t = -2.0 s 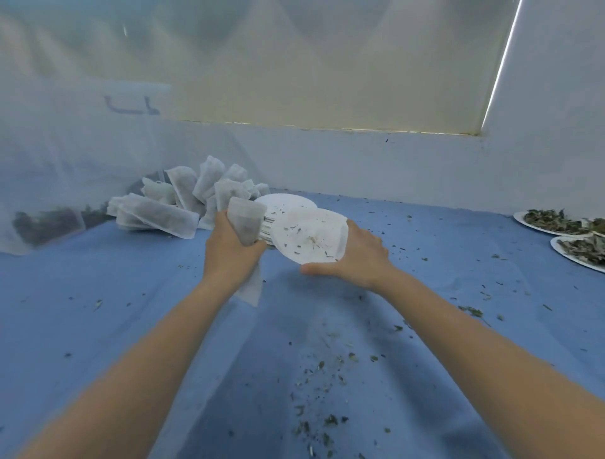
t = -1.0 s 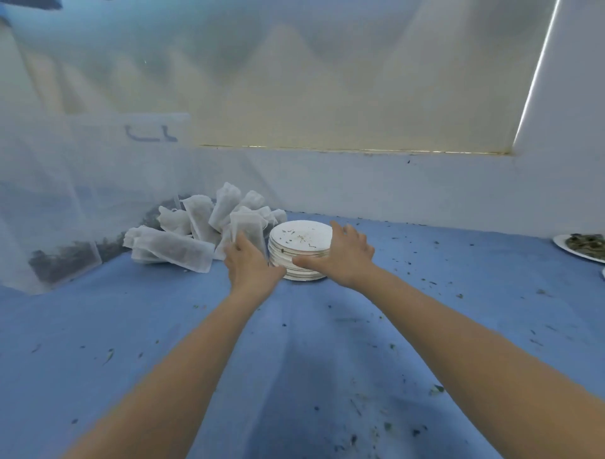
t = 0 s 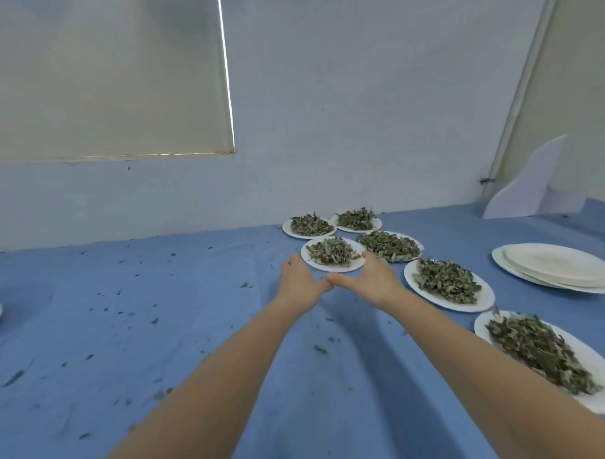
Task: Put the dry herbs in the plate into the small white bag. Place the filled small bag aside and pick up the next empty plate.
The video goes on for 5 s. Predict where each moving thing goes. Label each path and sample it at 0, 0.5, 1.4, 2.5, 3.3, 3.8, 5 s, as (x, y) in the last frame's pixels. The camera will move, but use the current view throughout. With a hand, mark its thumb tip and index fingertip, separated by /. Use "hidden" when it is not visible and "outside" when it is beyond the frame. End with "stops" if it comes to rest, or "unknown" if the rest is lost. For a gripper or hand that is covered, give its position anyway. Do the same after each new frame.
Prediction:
white paper plate: (334, 255) (333, 255) (244, 289) outside stops
heap of dry herbs: (333, 252) (333, 252) (242, 285) outside stops
left hand: (334, 279)/(299, 255) (331, 281)/(296, 240) (225, 318)/(189, 287) outside/(4, 411) outside (154, 454)/outside outside
right hand: (322, 274)/(356, 256) (322, 275)/(364, 250) (236, 318)/(299, 262) outside/(53, 443) outside outside/(202, 414) outside

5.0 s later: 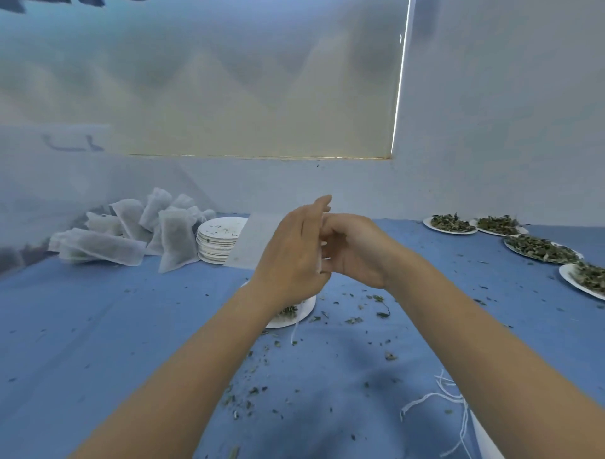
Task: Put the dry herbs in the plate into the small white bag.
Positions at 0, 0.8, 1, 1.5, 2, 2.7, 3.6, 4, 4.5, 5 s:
heap of dry herbs: (286, 309) (286, 309) (286, 309) (272, 295) (269, 292) (266, 301) (267, 301) (272, 294) (268, 302) (269, 309)
small white bag: (269, 242) (215, 276) (197, 293) (220, 299) (229, 296) (236, 297) (225, 302) (223, 300) (230, 301) (241, 303)
left hand: (322, 257)/(324, 196) (218, 294)/(234, 256) (211, 299)/(218, 264) (236, 298)/(236, 266) (253, 291)/(244, 259) (261, 289)/(249, 269) (244, 302)/(241, 272) (241, 302)/(237, 270) (251, 296)/(245, 275) (257, 298)/(258, 273)
right hand: (313, 233)/(296, 236) (250, 237)/(240, 255) (268, 264)/(271, 261) (277, 279)/(271, 273) (264, 275)/(258, 261) (257, 279)/(252, 261) (261, 299)/(260, 278) (267, 271)/(268, 263) (253, 286)/(239, 274) (261, 291)/(260, 301)

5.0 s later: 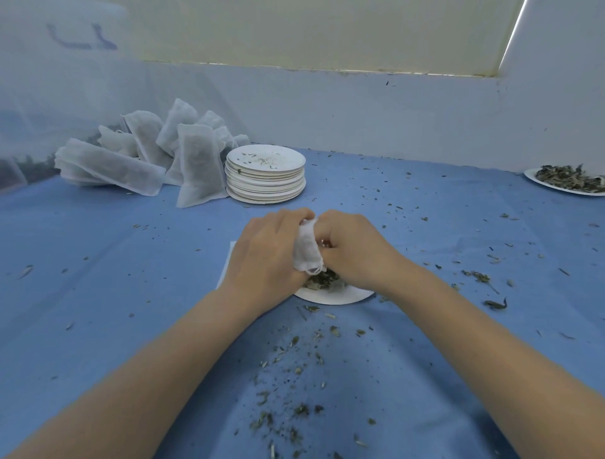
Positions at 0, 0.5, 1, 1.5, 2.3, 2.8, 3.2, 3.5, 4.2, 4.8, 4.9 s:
heap of dry herbs: (325, 277) (330, 268) (321, 261) (323, 252) (323, 266) (323, 266) (303, 254) (316, 256) (318, 265) (318, 270) (322, 274)
small white bag: (277, 256) (279, 242) (265, 238) (264, 242) (271, 239) (280, 251) (244, 237) (251, 244) (266, 243) (271, 246) (269, 250)
left hand: (304, 256)/(307, 221) (298, 250)/(289, 202) (271, 246)/(269, 203) (268, 253)/(270, 215) (298, 240)/(280, 199) (294, 273)/(299, 225) (266, 240)/(257, 196) (264, 255)/(266, 210) (302, 240)/(287, 201) (296, 243)/(286, 215) (294, 244)/(287, 219)
right hand: (312, 247)/(310, 262) (316, 244)/(294, 226) (325, 264)/(325, 244) (327, 219)/(320, 205) (310, 218)/(316, 178) (307, 224)/(313, 216) (300, 271)/(297, 244) (324, 239)/(318, 231) (295, 230)/(283, 221) (292, 237)/(284, 245) (291, 250)/(290, 259)

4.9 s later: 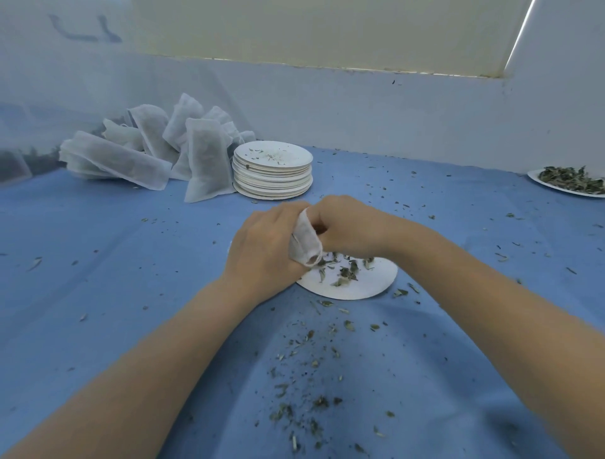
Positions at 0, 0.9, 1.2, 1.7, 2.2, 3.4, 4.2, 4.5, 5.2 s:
heap of dry herbs: (342, 268) (327, 256) (323, 262) (345, 264) (341, 264) (326, 274) (335, 274) (337, 269) hidden
small white bag: (283, 245) (255, 229) (257, 233) (272, 238) (272, 235) (272, 235) (272, 237) (272, 240) (265, 225)
left hand: (308, 239)/(299, 214) (274, 235)/(265, 194) (273, 237)/(265, 198) (291, 248)/(285, 206) (305, 235)/(289, 207) (296, 243)/(282, 201) (295, 244)/(282, 204) (297, 249)/(286, 209) (305, 227)/(283, 198)
right hand: (305, 245)/(305, 253) (309, 261)/(297, 233) (305, 259)/(295, 250) (298, 224)/(287, 221) (296, 225)/(291, 240) (315, 255)/(299, 253) (329, 280)/(313, 272) (327, 262)/(321, 263) (289, 209)/(274, 212)

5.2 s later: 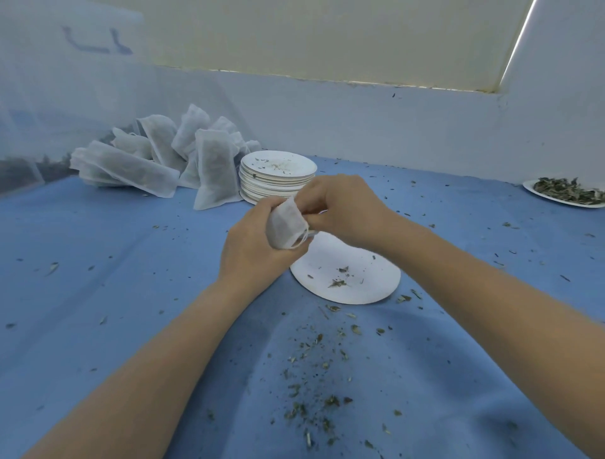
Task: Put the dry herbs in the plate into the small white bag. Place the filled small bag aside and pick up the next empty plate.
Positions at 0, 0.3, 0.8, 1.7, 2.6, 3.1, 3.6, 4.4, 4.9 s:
white paper plate: (344, 266) (344, 266) (332, 241) (273, 157) (280, 163) stops
small white bag: (275, 233) (278, 234) (253, 222) (188, 161) hidden hidden hidden hidden (187, 169)
white paper plate: (566, 194) (566, 194) (566, 194) (566, 194) (566, 194) (566, 194) (566, 194) (588, 198) (588, 208)
heap of dry herbs: (568, 190) (568, 190) (568, 190) (568, 190) (568, 190) (568, 190) (568, 190) (591, 195) (593, 203)
left hand: (313, 235)/(293, 207) (311, 235)/(292, 200) (264, 239)/(253, 205) (192, 165)/(156, 145) outside/(584, 222) outside/(604, 219) (578, 209)/(570, 214) (577, 209)/(559, 209) (564, 238)/(547, 237)
right hand: (298, 218)/(284, 221) (307, 219)/(288, 214) (310, 270)/(365, 205) (250, 164)/(298, 142) outside outside outside outside (595, 242)/outside

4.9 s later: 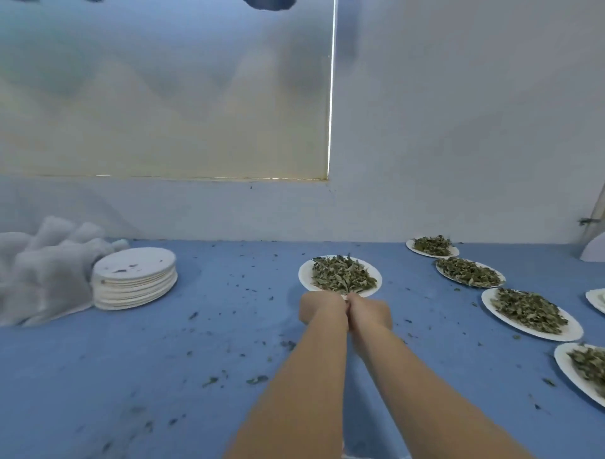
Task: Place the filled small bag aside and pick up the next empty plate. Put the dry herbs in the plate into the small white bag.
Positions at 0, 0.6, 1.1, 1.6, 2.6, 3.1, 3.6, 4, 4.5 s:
white paper plate: (340, 277) (183, 360) stops
heap of dry herbs: (342, 274) (184, 356) (189, 365) stops
small white bag: outside outside outside outside (238, 354) (221, 324) (98, 329) (91, 357) (110, 355)
left hand: (332, 302)/(329, 301) (173, 393)/(171, 381) (347, 436)/(353, 437) outside (259, 272)/(263, 282) (221, 280)/(233, 277) (171, 337)/(176, 276) (139, 355)/(144, 314) (153, 356)/(158, 315)
right hand: (350, 301)/(350, 310) (203, 378)/(211, 382) (365, 427)/(370, 457) outside/(412, 458) (255, 294)/(277, 322) (225, 285)/(226, 305) (154, 291)/(136, 299) (189, 339)/(200, 320) (178, 338)/(183, 333)

